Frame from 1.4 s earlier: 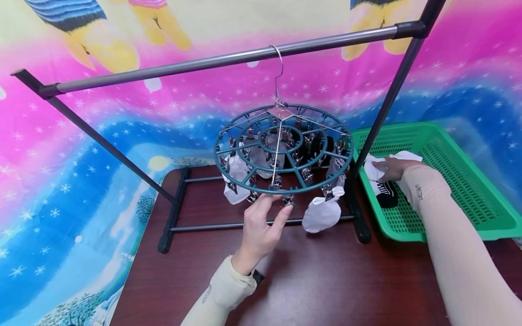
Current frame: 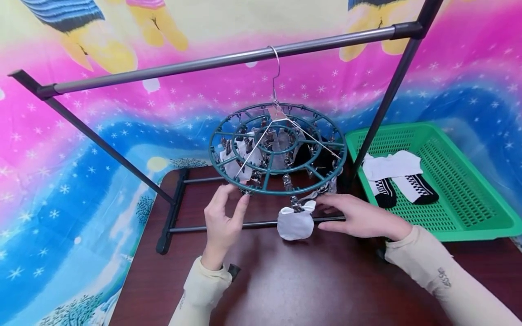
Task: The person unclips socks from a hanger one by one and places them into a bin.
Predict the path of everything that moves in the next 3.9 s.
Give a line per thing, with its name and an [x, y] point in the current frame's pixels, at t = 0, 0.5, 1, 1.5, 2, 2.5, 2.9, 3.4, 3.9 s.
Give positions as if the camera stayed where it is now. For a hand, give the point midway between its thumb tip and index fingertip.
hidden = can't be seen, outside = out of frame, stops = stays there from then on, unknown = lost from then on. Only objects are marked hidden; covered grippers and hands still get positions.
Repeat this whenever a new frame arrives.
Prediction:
white sock: [295, 222] [276, 223] [274, 233] [277, 235] [281, 234] [282, 234] [290, 239] [301, 249] [343, 219]
left hand: [249, 189] [237, 191] [267, 204] [278, 209] [282, 211] [282, 211] [280, 210] [276, 207] [274, 205]
right hand: [317, 215] [282, 226] [274, 228] [277, 227] [283, 229] [283, 229] [290, 237] [302, 246] [347, 196]

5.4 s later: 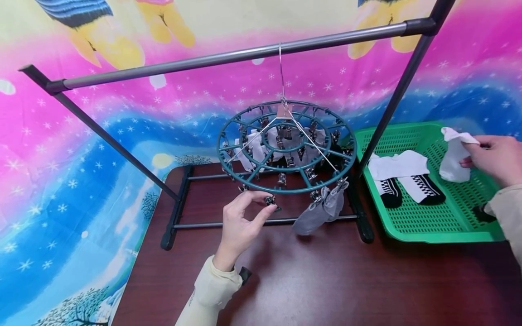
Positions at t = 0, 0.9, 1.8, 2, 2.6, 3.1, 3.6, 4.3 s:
white sock: [456, 157] hidden [405, 185] [401, 189] [402, 190] [401, 189] [415, 188] [415, 188]
left hand: [276, 202] [276, 203] [275, 203] [276, 203] [274, 204] [273, 203] [266, 199] [253, 191]

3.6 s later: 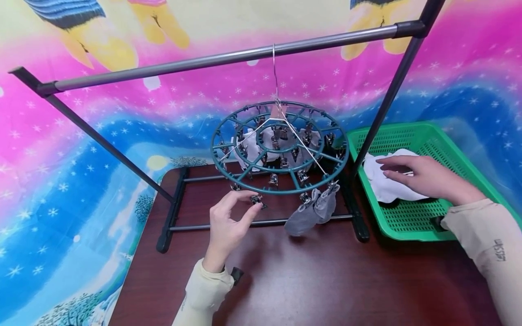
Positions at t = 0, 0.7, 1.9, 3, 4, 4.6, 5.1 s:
gray sock: [325, 204] [325, 204] [328, 221] [328, 241] [331, 247] [374, 210] [401, 173]
left hand: [261, 200] [248, 192] [244, 180] [310, 202] [302, 203] stops
right hand: [384, 171] [336, 197] [326, 206] [305, 217] [311, 235] [369, 190] [401, 155]

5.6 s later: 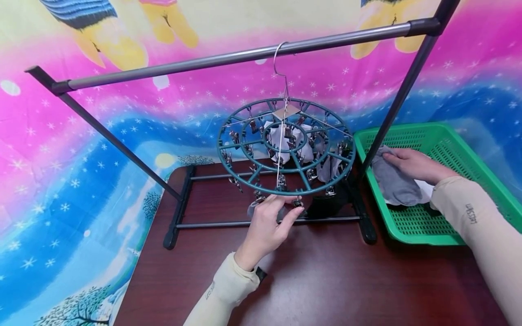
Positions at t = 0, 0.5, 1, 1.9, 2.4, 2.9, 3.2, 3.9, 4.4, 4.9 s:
gray sock: [254, 210] [254, 210] [254, 210] [254, 210] [254, 210] [254, 210] [254, 210] [254, 210] [254, 210] [296, 225]
left hand: [304, 205] [307, 205] [307, 205] [305, 204] [305, 205] [306, 209] [299, 212] [263, 198] [275, 203] [289, 206]
right hand: [385, 152] [383, 156] [391, 166] [391, 166] [388, 172] [387, 170] [388, 160] [365, 201] [317, 228] [290, 233]

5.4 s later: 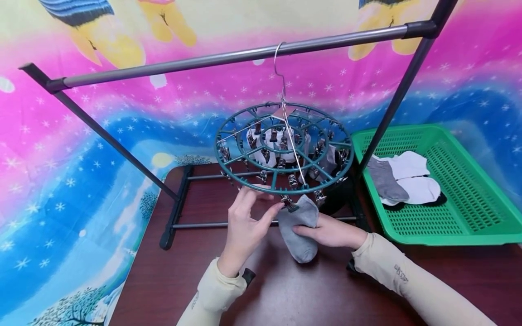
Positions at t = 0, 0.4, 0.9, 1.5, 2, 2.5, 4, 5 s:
gray sock: [299, 229] [301, 231] [303, 231] [310, 243] [353, 230] [430, 166] [410, 176] [411, 178]
right hand: [291, 222] [291, 224] [289, 220] [292, 235] [349, 234] [437, 138] [413, 157] [415, 170]

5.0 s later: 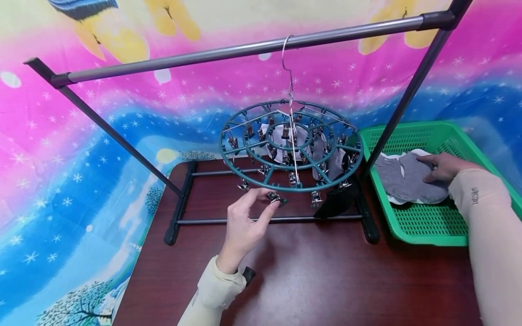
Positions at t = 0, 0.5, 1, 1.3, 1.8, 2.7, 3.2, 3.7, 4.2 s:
black sock: [337, 202] [337, 202] [337, 202] [337, 202] [337, 202] [301, 225] [304, 221] [300, 222] [302, 226]
left hand: [279, 198] [279, 198] [271, 195] [261, 192] [243, 181] [256, 184] [261, 192] [301, 205] [310, 205]

